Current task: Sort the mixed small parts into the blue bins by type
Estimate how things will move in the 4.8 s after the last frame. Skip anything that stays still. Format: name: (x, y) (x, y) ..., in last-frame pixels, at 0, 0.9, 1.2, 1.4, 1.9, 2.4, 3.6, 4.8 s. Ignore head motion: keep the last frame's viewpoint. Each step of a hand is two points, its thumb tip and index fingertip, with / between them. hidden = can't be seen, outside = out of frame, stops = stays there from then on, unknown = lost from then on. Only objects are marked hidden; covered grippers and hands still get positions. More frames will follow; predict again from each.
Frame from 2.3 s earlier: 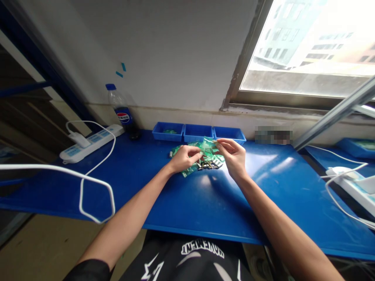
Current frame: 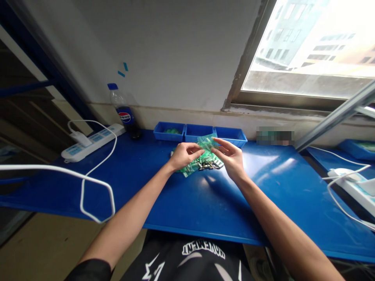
small green plastic bag: (207, 142) (169, 131) hidden hidden hidden hidden hidden hidden
left hand: (206, 152)/(203, 153) (181, 134)/(182, 133) (189, 138)/(191, 140) (190, 140)/(193, 142) (204, 149)/(203, 149) (206, 152)/(203, 157) (191, 140)/(193, 140) (178, 130)/(179, 131)
right hand: (213, 150)/(214, 139) (209, 154)/(207, 152) (209, 155)/(207, 151) (209, 154)/(208, 147) (214, 148)/(215, 142) (212, 151)/(213, 145) (221, 148)/(217, 145) (218, 156)/(216, 150)

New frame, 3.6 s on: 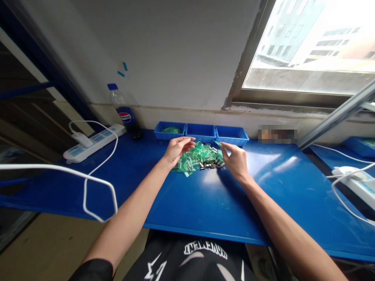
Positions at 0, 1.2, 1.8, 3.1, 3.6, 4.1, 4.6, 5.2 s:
small green plastic bag: hidden hidden hidden hidden hidden (192, 149) (196, 136) (210, 146)
left hand: (192, 139)/(194, 140) (179, 129)/(180, 130) (183, 131)/(187, 135) (205, 148)/(202, 156) (189, 139)/(190, 137) (195, 153)/(198, 146) (192, 139)/(195, 137) (210, 154)/(207, 152)
right hand: (222, 147)/(218, 144) (220, 155)/(217, 149) (219, 158)/(216, 148) (213, 148)/(214, 140) (217, 144)/(215, 142) (218, 144)/(215, 143) (217, 144)/(215, 143) (212, 150)/(212, 150)

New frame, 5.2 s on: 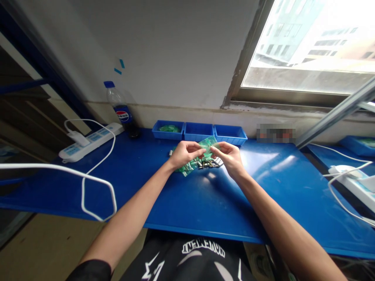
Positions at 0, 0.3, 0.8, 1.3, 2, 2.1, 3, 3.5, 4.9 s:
small green plastic bag: (208, 145) (202, 140) hidden hidden hidden hidden hidden hidden hidden
small green plastic bag: hidden hidden hidden (183, 147) (206, 147) (207, 146) hidden hidden hidden
small green plastic bag: hidden hidden hidden hidden hidden hidden hidden (202, 150) (207, 144)
left hand: (208, 153)/(205, 151) (201, 143)/(199, 147) (188, 147)/(188, 144) (183, 146)/(185, 144) (207, 148)/(205, 144) (209, 152)/(206, 149) (190, 143)/(190, 140) (199, 152)/(204, 150) (208, 153)/(205, 151)

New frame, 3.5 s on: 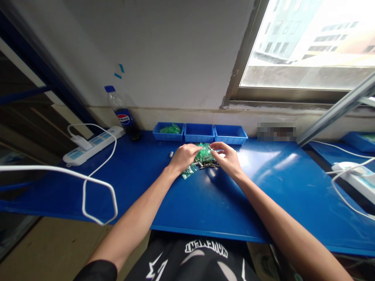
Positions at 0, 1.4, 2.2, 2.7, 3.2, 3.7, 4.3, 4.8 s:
small green plastic bag: hidden hidden (202, 154) (204, 154) (210, 148) (208, 145) hidden hidden
left hand: (200, 152)/(205, 150) (208, 153)/(205, 152) (190, 136)/(190, 135) (203, 148)/(204, 150) (203, 148)/(204, 151) (206, 150)/(205, 152) (178, 130)/(179, 130) (197, 144)/(200, 145)
right hand: (212, 151)/(210, 147) (210, 149)/(209, 150) (210, 151)/(209, 148) (206, 160)/(204, 151) (209, 151)/(211, 144) (211, 149)/(214, 137) (214, 147)/(214, 141) (207, 159)/(207, 148)

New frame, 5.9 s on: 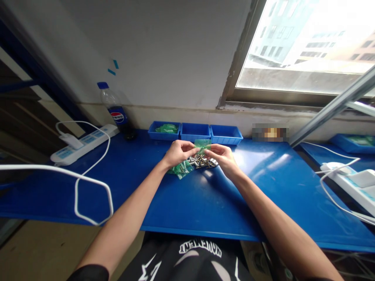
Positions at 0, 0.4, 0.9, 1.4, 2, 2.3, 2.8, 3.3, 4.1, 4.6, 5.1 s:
small green plastic bag: (202, 146) (181, 129) (171, 126) hidden hidden hidden hidden hidden hidden hidden hidden
small pale green plastic bag: hidden hidden hidden hidden (182, 150) (185, 149) (198, 158) (186, 134) hidden hidden hidden
small silver metal part: hidden hidden hidden hidden hidden hidden hidden (161, 156) (163, 143) (189, 147) (189, 146)
left hand: (202, 151)/(198, 153) (182, 132)/(180, 138) (188, 148)/(187, 145) (186, 154)/(186, 147) (183, 153)/(186, 145) (188, 146)/(188, 137) (203, 153)/(201, 149) (176, 148)/(172, 148) (177, 146)/(178, 140) (196, 150)/(196, 141) (196, 150)/(197, 144)
right hand: (205, 151)/(203, 150) (209, 145)/(207, 147) (207, 147)/(206, 149) (207, 147)/(205, 149) (207, 147)/(205, 149) (206, 148)/(205, 149) (199, 156)/(198, 154) (187, 137)/(187, 134) (181, 132)/(179, 132) (199, 149)/(197, 146) (198, 148)/(197, 146)

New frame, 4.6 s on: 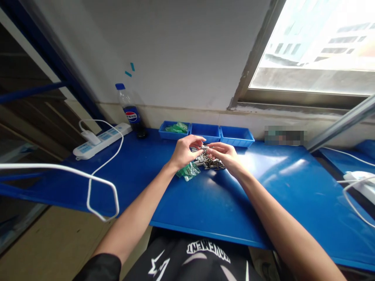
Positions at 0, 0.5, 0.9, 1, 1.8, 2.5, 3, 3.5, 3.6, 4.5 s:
small silver metal part: (204, 148) (204, 146) (207, 131) (201, 131) (201, 131) (201, 131) (201, 131) hidden hidden hidden
small green plastic bag: (180, 169) (181, 169) (182, 170) (182, 169) (192, 154) (195, 144) (207, 146) (181, 125) (173, 127) hidden
small green plastic bag: (190, 172) (190, 172) (191, 170) (191, 169) (199, 156) (198, 157) (198, 157) (198, 157) (198, 157) (199, 153)
left hand: (206, 151)/(207, 141) (206, 151)/(208, 145) (191, 177)/(193, 160) (190, 176)/(192, 159) (197, 149)/(195, 149) (194, 135)/(194, 133) (207, 148)/(203, 143) (177, 138)/(177, 141) (174, 141)/(174, 142) (198, 157)/(192, 157)
right hand: (209, 150)/(207, 147) (209, 149)/(207, 147) (211, 142)/(212, 133) (213, 143)/(213, 135) (212, 146)/(210, 143) (208, 147)/(209, 139) (208, 149)/(209, 153) (185, 125)/(182, 123) (178, 126)/(172, 125) (216, 149)/(211, 146)

